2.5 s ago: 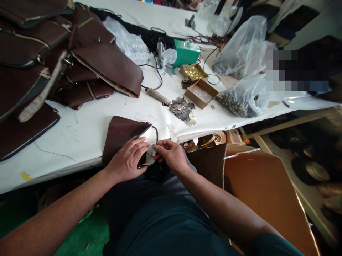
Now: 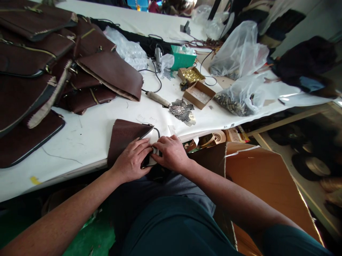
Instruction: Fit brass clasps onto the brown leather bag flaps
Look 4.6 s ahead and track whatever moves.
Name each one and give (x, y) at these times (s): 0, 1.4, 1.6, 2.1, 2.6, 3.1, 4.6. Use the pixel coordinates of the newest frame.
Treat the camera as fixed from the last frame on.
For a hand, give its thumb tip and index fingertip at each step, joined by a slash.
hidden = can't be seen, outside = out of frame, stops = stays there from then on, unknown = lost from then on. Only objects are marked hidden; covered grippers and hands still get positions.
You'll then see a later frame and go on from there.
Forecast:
awl with wrapped handle: (158, 99) (158, 99) (158, 99) (158, 99) (156, 96) (166, 123) (156, 138)
right hand: (152, 153)/(154, 147) (157, 154)/(156, 152) (157, 156)/(156, 153) (157, 153)/(156, 148) (154, 101)/(157, 94) (170, 98)/(165, 108) (148, 132)/(155, 139)

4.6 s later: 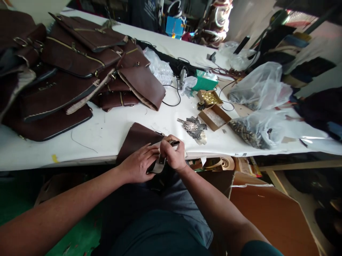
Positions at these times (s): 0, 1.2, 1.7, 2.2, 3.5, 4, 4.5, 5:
brown leather bag piece: (140, 142) (141, 141) (142, 141) (160, 184) (170, 175) (172, 173) (172, 178) (178, 164)
awl with wrapped handle: (168, 147) (177, 160) (179, 163) (173, 170) (173, 146) (172, 140) (176, 140) (164, 144)
small metal backing plate: (161, 160) (162, 156) (162, 158) hidden (157, 159) (157, 155) (157, 155) (152, 158)
left hand: (155, 170)/(162, 156) (157, 169)/(162, 158) (156, 168)/(162, 156) (158, 189)/(169, 173) (164, 161)/(163, 163) (164, 156)/(163, 160) (165, 157)/(163, 162) (165, 160)/(162, 166)
right hand: (162, 140)/(166, 148) (167, 158)/(171, 163) (168, 157)/(173, 164) (171, 181)/(165, 177) (171, 133)/(173, 146) (170, 124)/(172, 136) (162, 133)/(166, 146) (156, 142)/(161, 152)

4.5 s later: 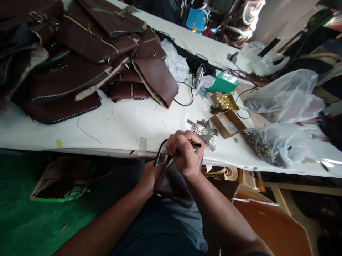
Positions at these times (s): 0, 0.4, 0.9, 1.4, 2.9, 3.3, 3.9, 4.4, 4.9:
brown leather bag piece: (174, 185) (183, 171) (163, 175) (160, 179) (150, 183) (150, 183) (155, 187) (159, 187) (169, 200)
awl with wrapped handle: (184, 146) (170, 147) (174, 127) (176, 133) stops
small metal backing plate: (161, 158) (156, 161) (149, 164) (161, 166) hidden hidden hidden hidden hidden
strip of tape with paper backing: hidden hidden hidden (213, 176) (204, 181) (206, 183) (210, 187) (226, 202) (210, 177)
left hand: (170, 161)/(166, 166) (169, 164)/(165, 170) (154, 171)/(153, 158) (161, 169)/(165, 159) (166, 174)/(167, 165) (167, 172)/(165, 166) (170, 171)/(169, 169) (169, 169)/(164, 162) (177, 182)/(168, 182)
right hand: (172, 138)/(174, 151) (163, 146)/(167, 157) (175, 127)/(179, 120) (220, 172)/(216, 173) (166, 166)/(169, 165) (167, 167)/(171, 167) (170, 174)/(172, 173) (226, 194)/(222, 198) (214, 167)/(211, 174)

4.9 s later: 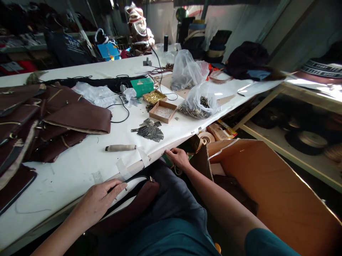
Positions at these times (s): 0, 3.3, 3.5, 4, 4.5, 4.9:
brass clasp: hidden (133, 107) (103, 127) (81, 171) (81, 174) (89, 168)
left hand: (126, 185)/(125, 191) (102, 158)/(103, 156) (84, 143)/(91, 141) (73, 171)/(76, 169) (67, 167)/(79, 169) (77, 165)/(86, 167)
right hand: (166, 150)/(171, 157) (136, 106)/(135, 106) (105, 124)/(110, 127) (80, 164)/(88, 159) (82, 167)/(89, 162) (91, 162)/(98, 159)

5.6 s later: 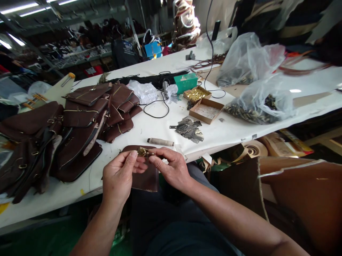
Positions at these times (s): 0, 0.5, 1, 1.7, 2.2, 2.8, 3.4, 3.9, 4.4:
brown leather bag piece: (140, 176) (140, 176) (140, 176) (140, 170) (135, 172) (151, 164) (155, 164) (145, 178) (145, 175)
brass clasp: (143, 152) (145, 153) (149, 154) (151, 157) (160, 150) (141, 176) (142, 163) (139, 162) (141, 167)
left hand: (137, 151)/(139, 155) (137, 151)/(139, 157) (142, 160)/(144, 157) (133, 154)/(133, 142) (129, 153)/(130, 156) (125, 161)/(135, 160) (137, 163)/(139, 157) (130, 170)/(134, 159) (135, 172)/(141, 158)
right hand: (150, 158)/(147, 154) (155, 152)/(152, 155) (149, 157)/(152, 157) (151, 156)/(156, 158) (160, 148)/(164, 151) (142, 178)/(148, 175) (139, 161)/(144, 161) (139, 163)/(143, 164) (142, 167)/(144, 169)

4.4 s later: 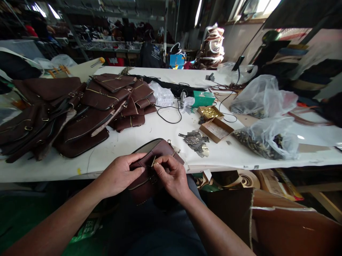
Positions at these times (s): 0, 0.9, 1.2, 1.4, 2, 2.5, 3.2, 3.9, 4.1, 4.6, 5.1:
brown leather bag piece: (150, 172) (151, 179) (152, 178) (152, 182) (155, 181) (158, 178) (155, 186) (154, 185) (155, 185) (154, 183) (152, 187)
brass clasp: (154, 163) (159, 168) (161, 168) (162, 168) (165, 171) (163, 172) (154, 195) (154, 195) (155, 194) (157, 197) (158, 196)
left hand: (147, 167)/(153, 155) (151, 172)/(156, 165) (152, 172)/(154, 167) (153, 173)/(154, 169) (155, 175)/(161, 170) (151, 176)/(159, 168) (149, 187)/(153, 183) (149, 187)/(146, 180) (148, 188)/(147, 183) (148, 191)/(148, 193) (147, 195)/(148, 196)
right hand: (155, 164)/(155, 166) (155, 169)/(159, 168) (158, 170)/(159, 167) (159, 170)/(160, 167) (162, 171)/(165, 170) (155, 176)/(164, 177) (159, 189)/(160, 179) (159, 190)/(157, 185) (162, 189)/(158, 187) (162, 193)/(156, 188) (161, 201)/(154, 198)

